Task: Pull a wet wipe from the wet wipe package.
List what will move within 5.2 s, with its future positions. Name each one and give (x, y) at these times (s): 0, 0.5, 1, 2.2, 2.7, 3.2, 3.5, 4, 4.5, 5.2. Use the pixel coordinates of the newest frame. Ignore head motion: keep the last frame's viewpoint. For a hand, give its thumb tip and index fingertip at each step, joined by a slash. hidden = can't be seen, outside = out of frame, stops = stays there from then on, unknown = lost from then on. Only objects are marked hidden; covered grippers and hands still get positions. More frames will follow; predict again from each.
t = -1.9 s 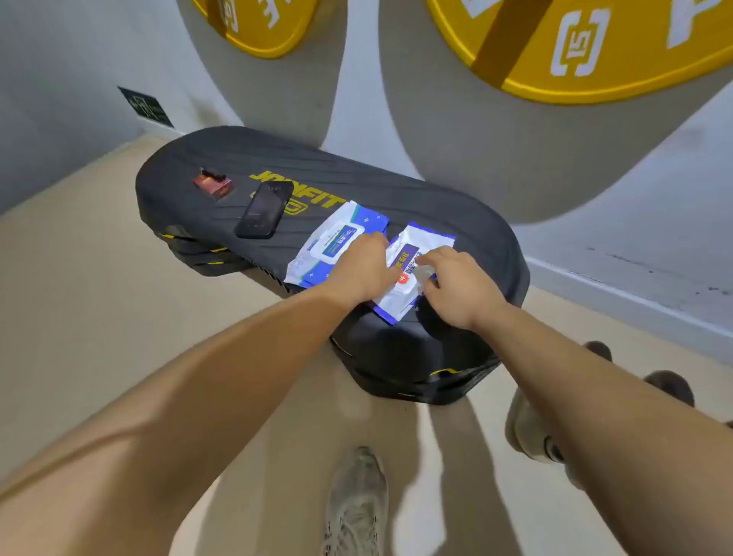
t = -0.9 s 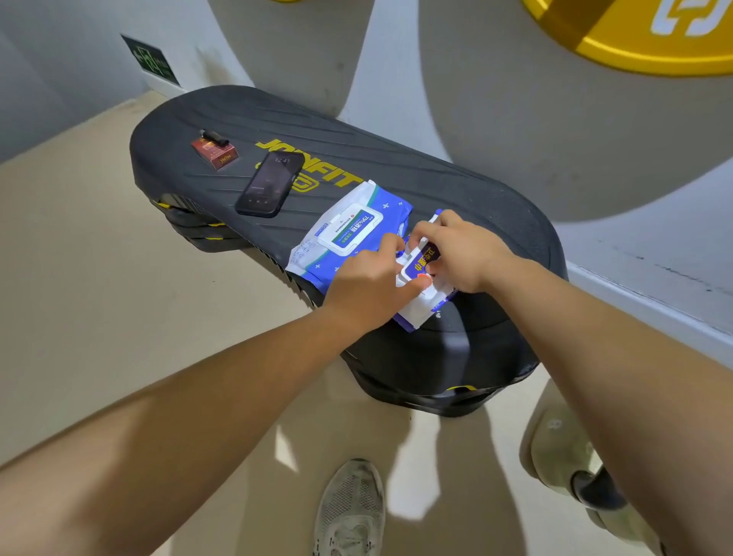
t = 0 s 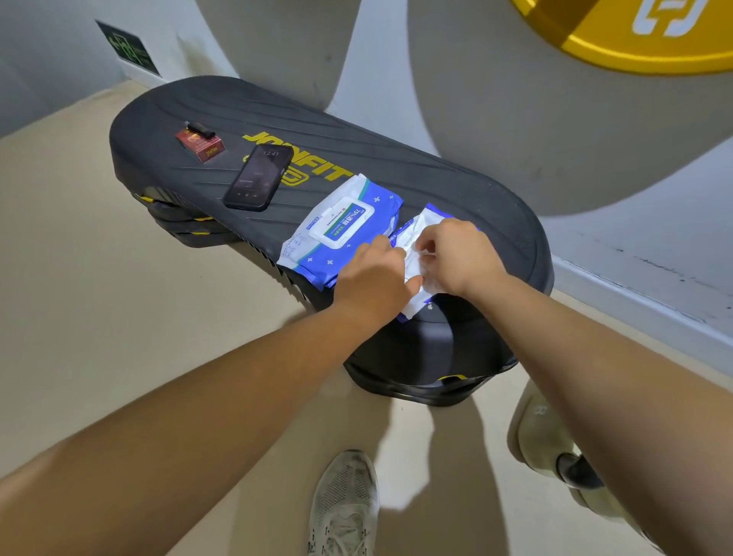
left hand: (417, 272)/(395, 260) (417, 272)/(394, 257) (417, 274)/(393, 260) (395, 249)/(389, 253) (386, 257)/(389, 250) (401, 244)/(402, 248) (401, 246)/(399, 247) (414, 250)/(412, 253) (409, 250)/(405, 249) (401, 255)/(399, 251)
right hand: (433, 265)/(422, 255) (437, 254)/(445, 264) (432, 248)/(433, 260) (429, 257)/(425, 265) (434, 256)/(428, 270) (441, 259)/(432, 262) (441, 249)/(429, 255) (440, 262)/(429, 257) (444, 262)/(428, 254) (430, 271)/(422, 265)

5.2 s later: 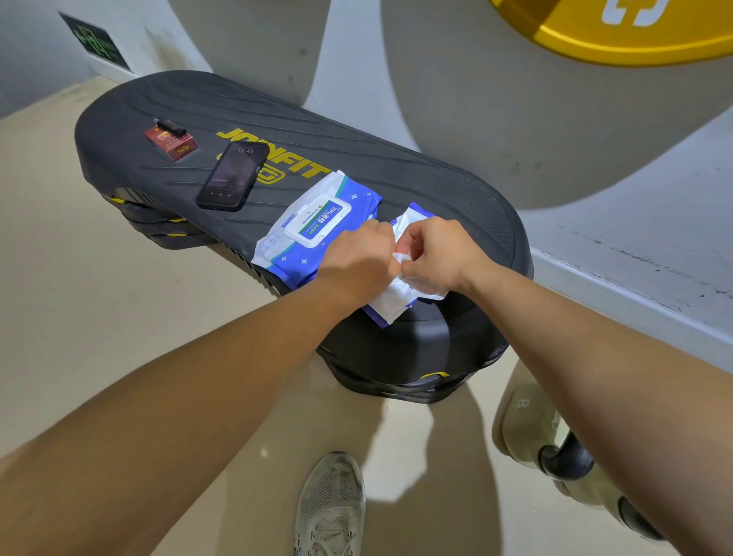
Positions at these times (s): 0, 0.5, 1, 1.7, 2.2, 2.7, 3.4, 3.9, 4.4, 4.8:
white and purple wet wipe pack: (402, 266) (404, 269) (405, 271) (409, 274) (411, 274) (411, 274) (413, 272) (422, 273) (420, 252) (424, 246)
white wet wipe: hidden hidden (405, 254) (418, 249) (420, 245) (421, 241) (429, 242) (432, 240) (438, 243) (443, 231)
left hand: (380, 253)/(378, 249) (370, 265)/(372, 264) (377, 253)/(381, 252) (394, 250)/(396, 247) (404, 260)/(385, 255) (389, 252)/(373, 255) (373, 273)/(379, 269) (415, 262)/(412, 245) (384, 296)/(405, 286) (391, 282)/(425, 254)
right hand: (409, 269)/(401, 262) (406, 253)/(401, 260) (415, 251)/(411, 258) (432, 230)/(430, 240) (433, 234)/(425, 242) (448, 226)/(438, 233) (454, 229)/(445, 225) (444, 224)/(432, 236) (470, 215)/(455, 220) (480, 209)/(480, 201)

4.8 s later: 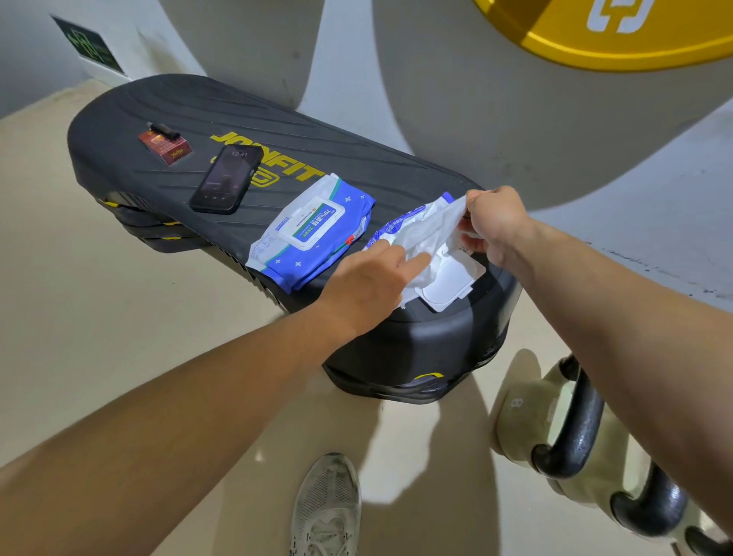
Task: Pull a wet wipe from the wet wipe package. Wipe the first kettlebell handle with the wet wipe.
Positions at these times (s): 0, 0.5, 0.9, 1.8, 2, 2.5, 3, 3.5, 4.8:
white and purple wet wipe pack: (417, 248) (422, 246) (429, 249) (447, 233) (440, 236) (438, 243) stops
white wet wipe: (435, 233) (450, 226) (516, 203) hidden hidden hidden hidden hidden outside
left hand: (385, 284)/(418, 256) (379, 280)/(414, 249) (378, 287)/(410, 262) (432, 242)/(439, 243) (423, 243)/(433, 247) (421, 252)/(424, 231) (413, 251)/(415, 241) (403, 271)/(408, 251) outside
right hand: (472, 211)/(471, 203) (485, 213)/(482, 198) (549, 188)/(546, 168) (450, 266)/(439, 265) (454, 249)/(441, 246) (451, 242)/(449, 222) (440, 235)/(438, 209) (452, 256)/(444, 234) outside

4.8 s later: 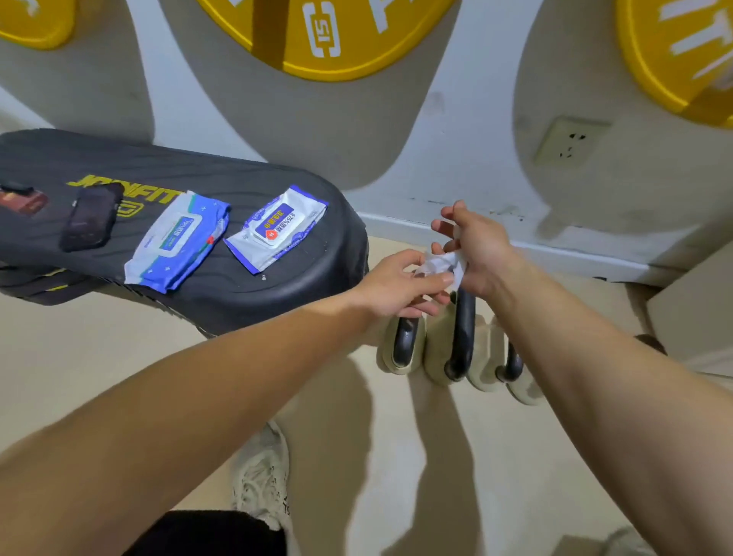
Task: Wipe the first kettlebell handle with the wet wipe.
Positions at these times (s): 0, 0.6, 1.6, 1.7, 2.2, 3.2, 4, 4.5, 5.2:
white wet wipe: (443, 268) (416, 284) (420, 286) (424, 285) (425, 289) (416, 292) (405, 348) (406, 334) (394, 346)
left hand: (449, 274)/(441, 274) (401, 290)/(407, 287) (412, 272)/(406, 272) (401, 274)/(395, 272) (371, 280)/(382, 286) (408, 296)/(408, 318) (400, 353)/(403, 350) (403, 348)/(405, 339) (394, 361)/(388, 359)
right hand: (457, 206)/(441, 215) (432, 290)/(441, 275) (431, 273)/(425, 294) (443, 272)/(443, 295) (461, 289)/(456, 288) (417, 303)/(407, 320) (403, 362)/(399, 346) (402, 348)/(398, 330) (398, 365)/(398, 353)

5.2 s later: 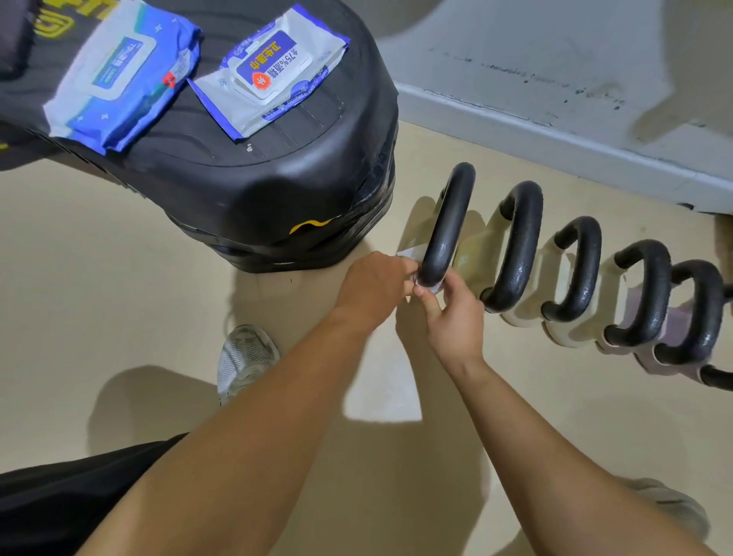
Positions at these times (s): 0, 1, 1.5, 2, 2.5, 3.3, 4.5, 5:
white wet wipe: (419, 263) (453, 201) (447, 223) (458, 188) (465, 164) (459, 171) (460, 175) (460, 168)
left hand: (416, 281)/(408, 278) (449, 197)/(439, 230) (433, 225)/(427, 229) (448, 196)/(463, 194) (464, 158)/(464, 177) (438, 126)/(460, 161) (451, 174)/(451, 174) (441, 180)/(448, 168)
right hand: (421, 287)/(423, 272) (462, 192)/(448, 216) (449, 220)/(454, 221) (448, 202)/(458, 173) (479, 143)/(451, 175) (488, 170)/(451, 179) (469, 178)/(467, 178) (490, 140)/(464, 178)

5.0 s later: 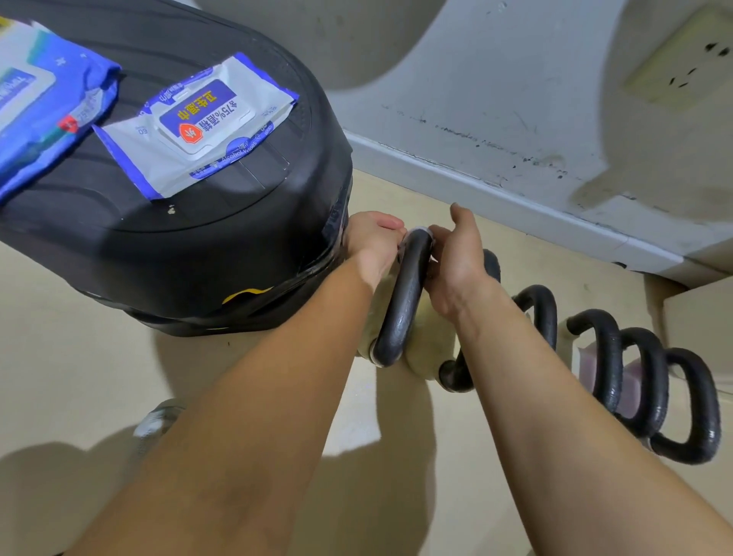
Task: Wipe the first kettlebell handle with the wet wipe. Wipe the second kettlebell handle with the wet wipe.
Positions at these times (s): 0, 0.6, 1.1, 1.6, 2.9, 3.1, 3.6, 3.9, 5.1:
white wet wipe: (417, 233) (417, 242) (407, 247) (418, 229) (418, 340) (503, 344) (485, 343) (491, 302) (464, 365)
left hand: (397, 241)/(404, 231) (398, 250)/(400, 241) (398, 260)/(406, 248) (400, 244)/(406, 246) (408, 326)/(409, 341) (472, 329)/(462, 347) (488, 348)/(482, 337) (460, 316)/(465, 353) (440, 376)/(441, 360)
right hand: (447, 211)/(420, 242) (466, 223)/(424, 231) (448, 216)/(408, 243) (460, 217)/(425, 227) (419, 374)/(434, 336) (539, 363)/(536, 334) (481, 373)/(476, 336) (494, 305)/(472, 288) (476, 389)/(457, 363)

